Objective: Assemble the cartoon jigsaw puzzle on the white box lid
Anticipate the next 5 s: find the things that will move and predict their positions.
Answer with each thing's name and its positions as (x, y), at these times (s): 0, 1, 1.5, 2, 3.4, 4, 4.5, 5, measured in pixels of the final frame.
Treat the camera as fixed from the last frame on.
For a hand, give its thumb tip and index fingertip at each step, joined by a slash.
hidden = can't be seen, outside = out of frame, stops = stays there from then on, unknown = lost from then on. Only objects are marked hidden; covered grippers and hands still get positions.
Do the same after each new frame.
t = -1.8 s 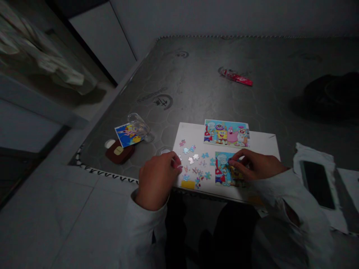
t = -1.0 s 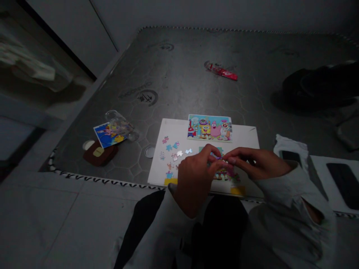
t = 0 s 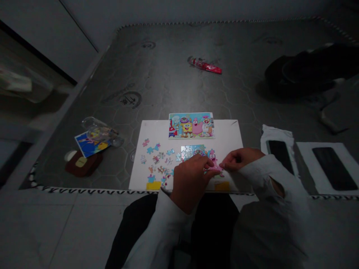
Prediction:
left hand: (218, 171)/(211, 167) (218, 170)/(210, 167) (217, 170)/(210, 166) (214, 169)/(209, 167) (142, 181)/(149, 175) (160, 183)/(165, 173) (158, 172)/(162, 166) (148, 166)/(150, 162)
right hand: (221, 164)/(224, 167) (221, 165)/(226, 168) (222, 166)/(227, 166) (222, 166)/(223, 166) (216, 156)/(221, 159) (214, 153)/(218, 158) stops

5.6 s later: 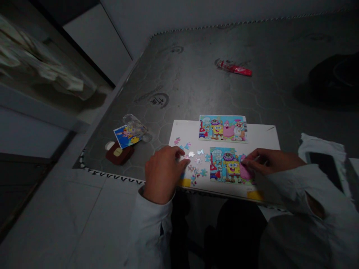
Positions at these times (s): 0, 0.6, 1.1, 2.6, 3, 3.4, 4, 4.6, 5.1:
pink and blue jigsaw piece: (177, 141) (177, 141) (177, 140) (232, 157) (234, 158) (239, 160) (246, 159) (248, 162) (249, 164)
left hand: (185, 160)/(183, 156) (181, 160)/(182, 156) (176, 142)/(173, 141) (227, 153)/(231, 151) (229, 155)/(233, 155) (233, 157)/(237, 156) (241, 163)/(242, 162) (245, 171)/(241, 167) (244, 171)/(241, 167)
right hand: (243, 159)/(248, 164) (243, 159)/(249, 164) (244, 159)/(249, 164) (235, 163)/(234, 166) (238, 160)/(237, 163) (242, 160)/(240, 162) (246, 157)/(245, 158) (251, 164)/(247, 162) (251, 163)/(251, 162)

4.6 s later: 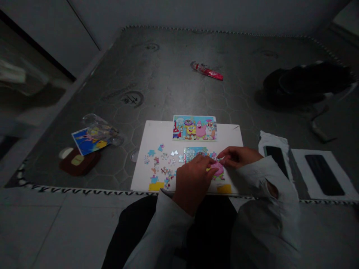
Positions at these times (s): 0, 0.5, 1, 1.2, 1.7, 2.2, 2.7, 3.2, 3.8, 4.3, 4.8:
left hand: (216, 168)/(213, 164) (215, 169)/(213, 165) (211, 166)/(210, 161) (187, 156)/(188, 152) (143, 150)/(142, 149) (142, 151)/(142, 149) (143, 151)/(144, 149) (148, 152)/(149, 149) (159, 158)/(161, 153) (155, 161)/(157, 160) (173, 177)/(175, 168)
right hand: (221, 161)/(218, 159) (222, 160)/(221, 159) (227, 148)/(229, 151) (226, 146)/(229, 151) (218, 146)/(221, 151) (215, 148)/(215, 148) (213, 151)/(214, 151) (216, 154)/(216, 154) (213, 159)/(216, 159) (215, 160)/(217, 160) (222, 156)/(224, 157)

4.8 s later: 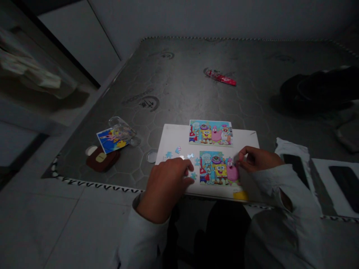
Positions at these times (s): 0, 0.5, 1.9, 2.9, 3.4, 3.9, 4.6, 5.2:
turquoise jigsaw piece: (194, 176) (194, 175) (218, 168) (234, 164) (236, 162) (236, 162) (236, 162) hidden
left hand: (189, 179)/(191, 171) (188, 177)/(196, 175) (214, 166)/(216, 168) (231, 174)/(232, 171) (229, 175)/(231, 171) (231, 178)/(232, 174) (175, 152)/(179, 150) (164, 150)/(170, 149)
right hand: (238, 162)/(240, 163) (244, 159)/(243, 159) (219, 169)/(218, 168) (236, 160)/(239, 162) (244, 151)/(241, 157) (239, 154)/(240, 158) (238, 153)/(239, 157) (231, 153)/(232, 157)

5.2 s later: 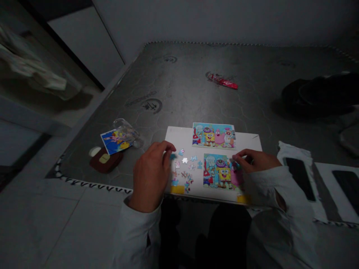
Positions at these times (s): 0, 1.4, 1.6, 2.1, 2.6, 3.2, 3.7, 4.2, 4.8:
left hand: (169, 152)/(174, 152) (170, 152)/(174, 151) (170, 152)/(174, 151) (170, 152)/(174, 152) (172, 156)/(176, 155) (164, 164)/(166, 158) (167, 165)/(166, 159) (167, 167)/(166, 161) (183, 160)/(182, 156)

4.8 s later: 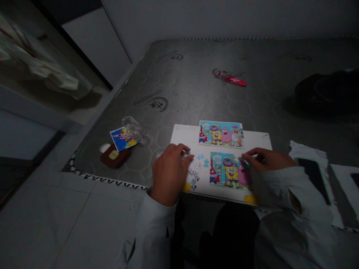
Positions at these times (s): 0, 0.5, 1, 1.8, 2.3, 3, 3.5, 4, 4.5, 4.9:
glossy light blue jigsaw piece: (200, 156) (200, 158) (233, 160) (237, 158) (236, 158) (237, 158) stops
left hand: (190, 157)/(188, 154) (200, 158)/(201, 157) (228, 162)/(230, 162) (234, 174)/(233, 166) (234, 174)/(233, 164) (235, 175)/(234, 166) (218, 162)/(222, 158) (186, 151)/(190, 151) (179, 147)/(182, 146) (178, 148)/(182, 147)
right hand: (244, 155)/(244, 159) (245, 155)/(244, 158) (234, 157)/(233, 161) (237, 156)/(239, 160) (236, 157)/(240, 160) (239, 157)/(244, 161) (243, 152)/(247, 157) stops

